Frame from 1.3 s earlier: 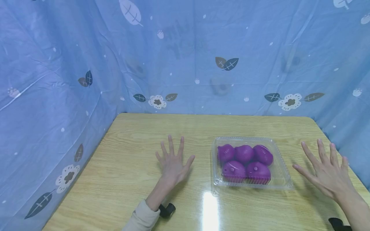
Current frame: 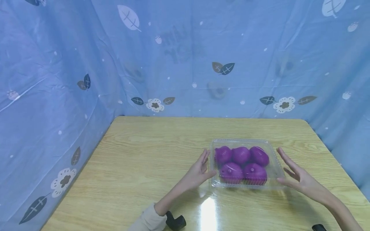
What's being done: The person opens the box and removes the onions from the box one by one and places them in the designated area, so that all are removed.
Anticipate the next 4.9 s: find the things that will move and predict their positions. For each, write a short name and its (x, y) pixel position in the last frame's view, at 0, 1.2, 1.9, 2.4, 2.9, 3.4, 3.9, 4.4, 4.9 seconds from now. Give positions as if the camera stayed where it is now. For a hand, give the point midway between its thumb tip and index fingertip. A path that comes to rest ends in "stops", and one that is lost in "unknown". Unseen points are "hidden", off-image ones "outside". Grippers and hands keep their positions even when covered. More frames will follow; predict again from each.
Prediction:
clear plastic clamshell box: (246, 164) (245, 163) (245, 162) (246, 162) (246, 161) (246, 161) (248, 158) (246, 149) (249, 154)
left hand: (212, 159) (217, 168) (218, 171) (219, 174) (219, 172) (220, 173) (216, 152) (216, 116) (220, 124)
right hand: (282, 163) (278, 170) (279, 173) (281, 174) (282, 172) (283, 173) (282, 179) (284, 187) (287, 193)

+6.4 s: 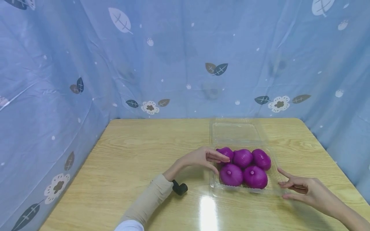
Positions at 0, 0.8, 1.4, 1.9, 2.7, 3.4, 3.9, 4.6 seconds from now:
purple onion: (225, 155) (224, 156) (224, 155) (219, 147) (221, 152) (223, 153) (219, 147) (196, 153)
left hand: (225, 166) (229, 155) (229, 158) (223, 147) (230, 156) (230, 156) (225, 147) (203, 151)
right hand: (285, 195) (286, 196) (286, 195) (286, 195) (286, 196) (285, 195) (285, 195) (294, 196)

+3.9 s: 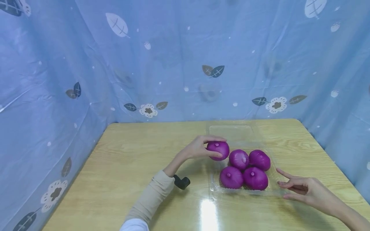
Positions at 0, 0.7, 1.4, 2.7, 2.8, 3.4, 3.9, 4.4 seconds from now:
purple onion: (218, 150) (196, 156) (189, 128) (194, 133) stops
left hand: (225, 149) (203, 153) (195, 126) (199, 133) (199, 133) (198, 132) (192, 131) (196, 141)
right hand: (286, 196) (294, 197) stops

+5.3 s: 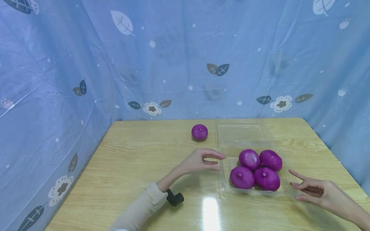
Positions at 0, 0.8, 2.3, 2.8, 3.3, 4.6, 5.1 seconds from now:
purple onion: (242, 178) (242, 179) (243, 175) (238, 169) (217, 158) (177, 135) (178, 133)
left hand: (224, 165) (246, 176) (250, 181) (245, 174) (224, 158) (183, 136) (183, 132)

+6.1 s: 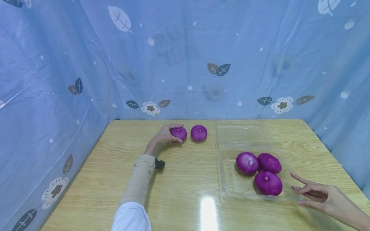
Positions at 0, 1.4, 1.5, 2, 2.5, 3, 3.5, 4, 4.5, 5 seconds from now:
left hand: (183, 134) (181, 132) (181, 132) (176, 130) (190, 145) (213, 164) (232, 166) (248, 161) (252, 165) (252, 167)

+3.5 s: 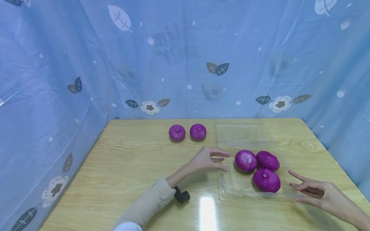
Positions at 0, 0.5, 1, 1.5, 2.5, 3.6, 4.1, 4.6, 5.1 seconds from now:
purple onion: (246, 161) (246, 161) (247, 161) (247, 162) (242, 157) (228, 162) (206, 166) (175, 149) (158, 134)
left hand: (230, 164) (246, 159) (251, 163) (251, 165) (244, 159) (237, 162) (210, 171) (179, 153) (160, 135)

